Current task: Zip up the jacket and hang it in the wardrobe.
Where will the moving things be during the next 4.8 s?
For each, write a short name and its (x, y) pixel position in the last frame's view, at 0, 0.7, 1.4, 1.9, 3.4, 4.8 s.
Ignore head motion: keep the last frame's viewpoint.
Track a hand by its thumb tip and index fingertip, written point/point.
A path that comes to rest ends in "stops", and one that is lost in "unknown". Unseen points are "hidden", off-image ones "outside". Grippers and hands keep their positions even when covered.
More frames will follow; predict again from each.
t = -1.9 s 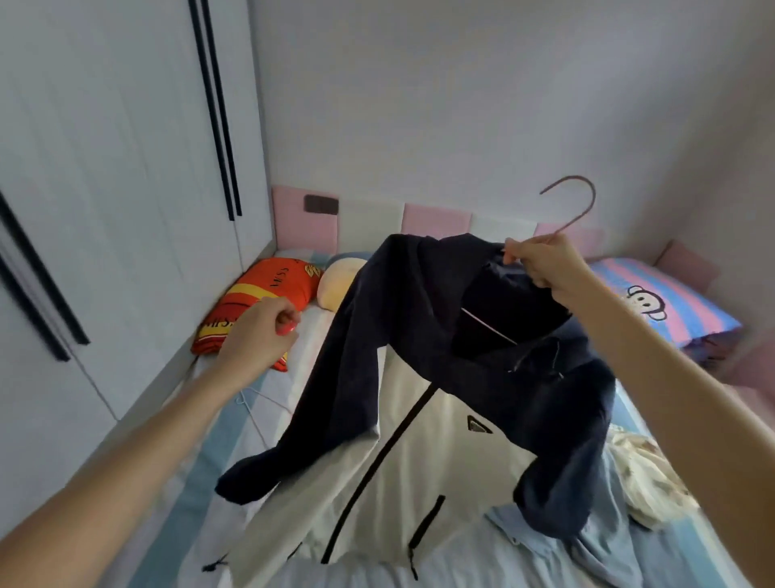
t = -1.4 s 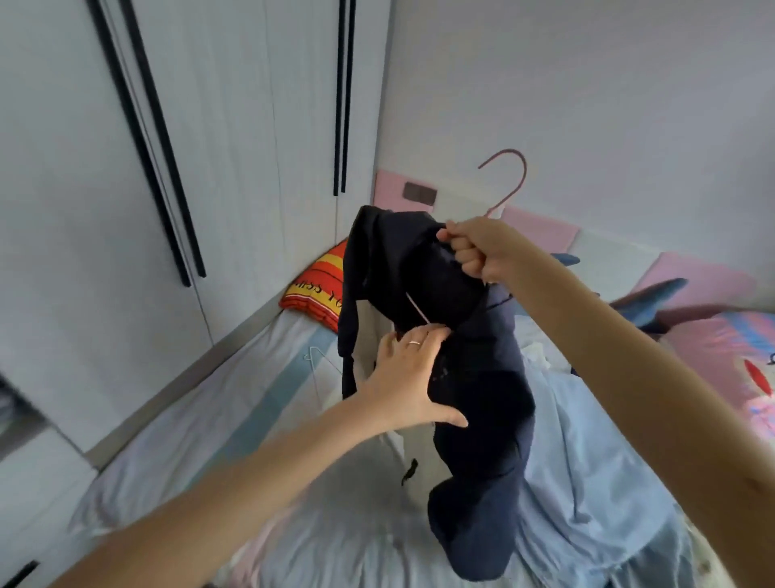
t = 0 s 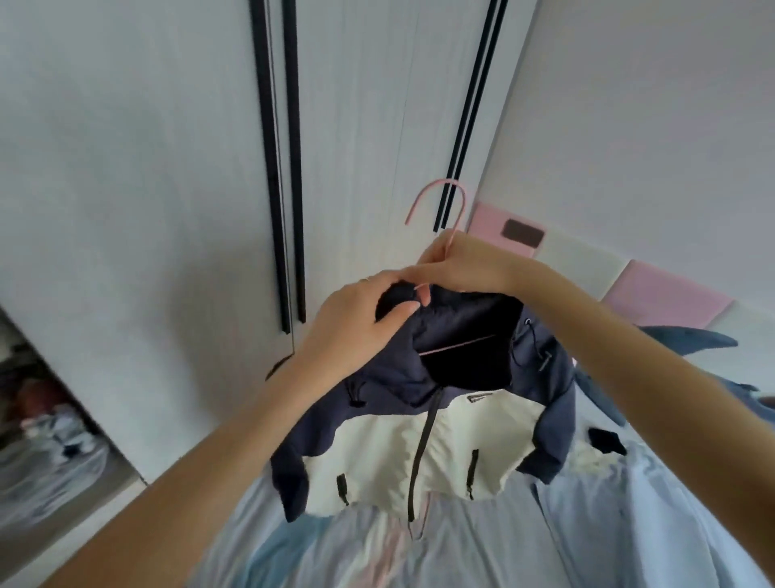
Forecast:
navy and white jacket: (430, 406) (334, 334) (412, 343) (492, 323) (480, 292) (349, 381)
pink wire hanger: (446, 252) (289, 206) (411, 211) (487, 200) (436, 174) (201, 252)
grey wardrobe door: (351, 145) (351, 145) (506, 130) (537, 122) (484, 273) (484, 273)
grey wardrobe door: (139, 194) (139, 194) (139, 194) (139, 194) (169, 111) (56, 280)
left hand: (416, 301)/(410, 274) (270, 231)/(270, 244) (400, 222)/(385, 230) (473, 213)/(463, 218) (282, 190)/(292, 171) (173, 478)/(209, 458)
right hand: (402, 273)/(424, 300) (292, 156)/(300, 153) (428, 191)/(438, 190) (527, 195)/(530, 188) (478, 192)/(497, 205) (282, 258)/(291, 252)

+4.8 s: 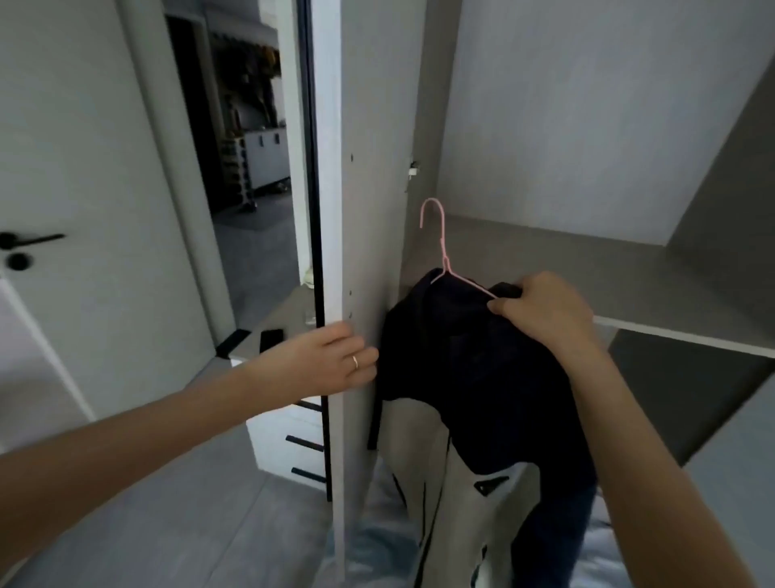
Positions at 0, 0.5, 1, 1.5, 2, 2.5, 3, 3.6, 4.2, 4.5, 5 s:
navy and white jacket: (472, 430) (459, 423) (579, 385) (692, 211) (685, 124) (693, 112) outside outside outside (761, 168) (761, 168)
pink wire hanger: (447, 265) (441, 264) (656, 200) outside outside outside outside outside outside outside hidden
grey wardrobe door: (363, 230) (331, 217) (371, 319) stops
left hand: (335, 343)/(351, 352) (290, 363)/(305, 354) (553, 252)/(522, 200) (716, 90)/(683, 97) outside/(688, 4) outside/(681, 1) outside outside outside outside (645, 292)/(658, 286)
right hand: (492, 299)/(511, 305) (485, 293)/(494, 295) (731, 257)/(761, 285) outside outside outside outside outside outside outside (647, 274)/(663, 271)

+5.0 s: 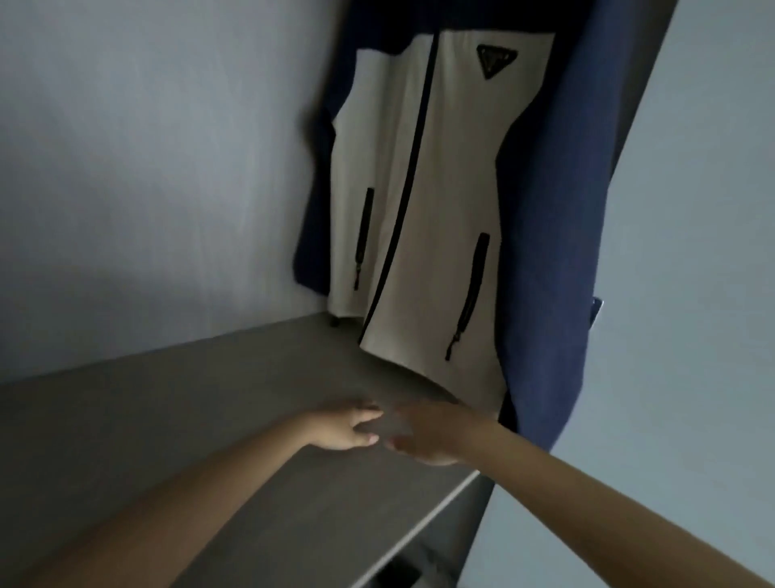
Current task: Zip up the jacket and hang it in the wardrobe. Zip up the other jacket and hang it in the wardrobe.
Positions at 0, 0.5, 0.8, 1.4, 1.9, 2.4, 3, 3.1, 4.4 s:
left hand: (378, 432)/(381, 403) outside/(306, 518) outside/(305, 520) outside unknown
right hand: (385, 438)/(391, 405) (328, 553)/(331, 496) (328, 557)/(329, 500) outside unknown

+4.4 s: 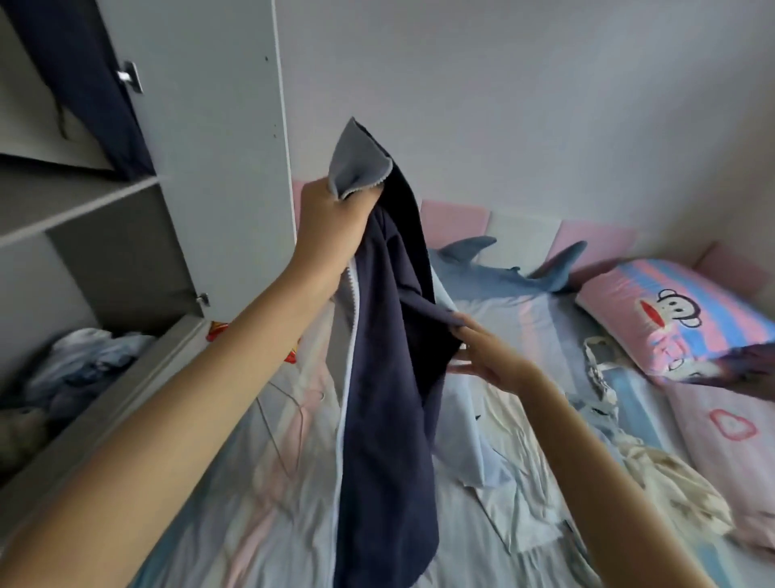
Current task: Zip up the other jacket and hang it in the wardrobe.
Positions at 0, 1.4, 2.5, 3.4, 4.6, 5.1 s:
light blue jacket with navy lining: (394, 376) (382, 370) (379, 377) (401, 413) (395, 460) (392, 474)
left hand: (382, 172)/(363, 185) (404, 196)/(368, 209) (318, 243)/(294, 267) (402, 260)/(380, 221) (351, 516)/(353, 514) (397, 531)/(400, 528)
right hand: (449, 333)/(434, 319) (436, 322)/(438, 300) (504, 328)/(498, 318) (458, 247)/(477, 238) (399, 499)/(401, 509) (418, 525)/(417, 526)

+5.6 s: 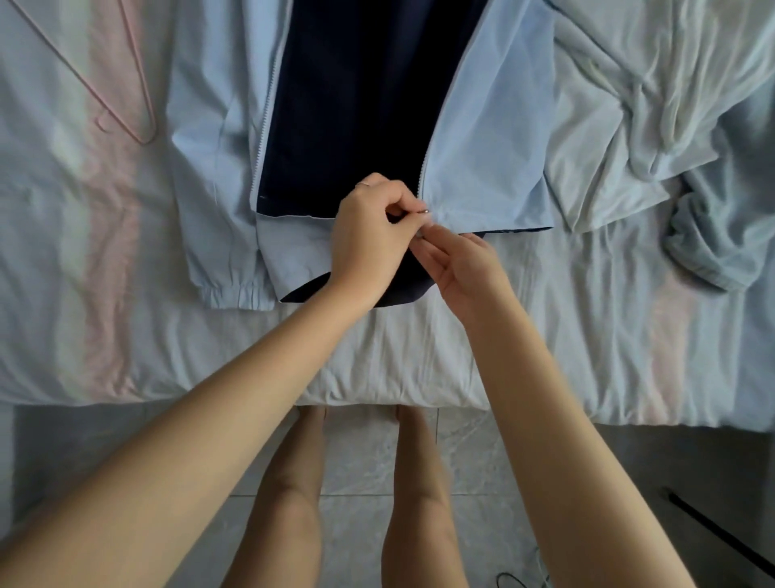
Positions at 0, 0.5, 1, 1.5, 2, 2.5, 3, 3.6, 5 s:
light blue jacket with navy lining: (363, 121) (363, 135) (363, 137) (357, 126) (357, 145) (352, 143) (353, 137) (359, 146) (346, 156)
left hand: (426, 212)/(423, 214) (405, 255)/(399, 266) (396, 261)/(389, 272) (337, 249)/(337, 246) (270, 194)/(303, 209) (283, 201)/(290, 203) (303, 195)/(282, 191) (356, 221)/(318, 216) (361, 253)/(312, 271)
right hand: (420, 227)/(423, 231) (411, 243)/(406, 254) (390, 258)/(382, 260) (365, 257)/(358, 267) (348, 251)/(336, 258) (345, 241)/(334, 250) (348, 236)/(344, 241) (373, 242)/(360, 253) (373, 242)/(361, 267)

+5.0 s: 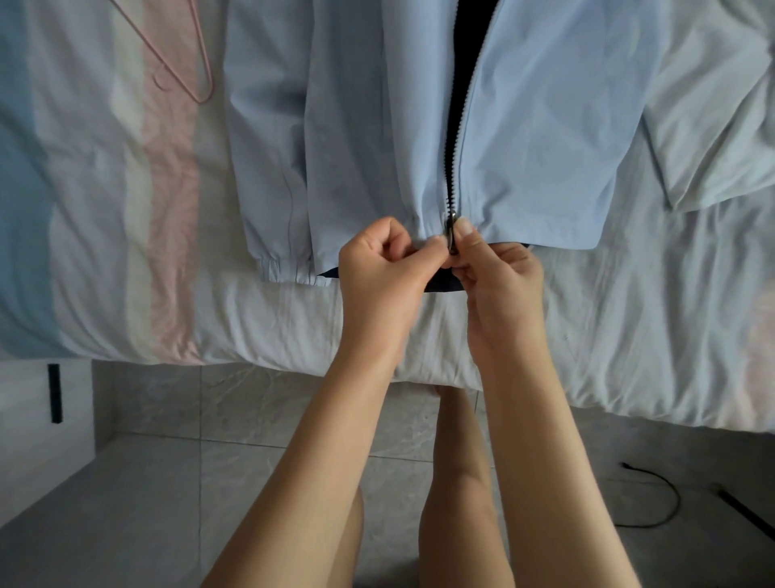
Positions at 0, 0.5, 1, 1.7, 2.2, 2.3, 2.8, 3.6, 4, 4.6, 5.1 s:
light blue jacket with navy lining: (436, 121) (422, 136) (414, 65) hidden hidden hidden hidden hidden hidden hidden hidden
left hand: (442, 235)/(391, 257) (420, 245)/(373, 262) (375, 318)/(274, 345) unknown
right hand: (455, 223)/(441, 251) (427, 259)/(435, 219) (437, 252)/(416, 254) unknown

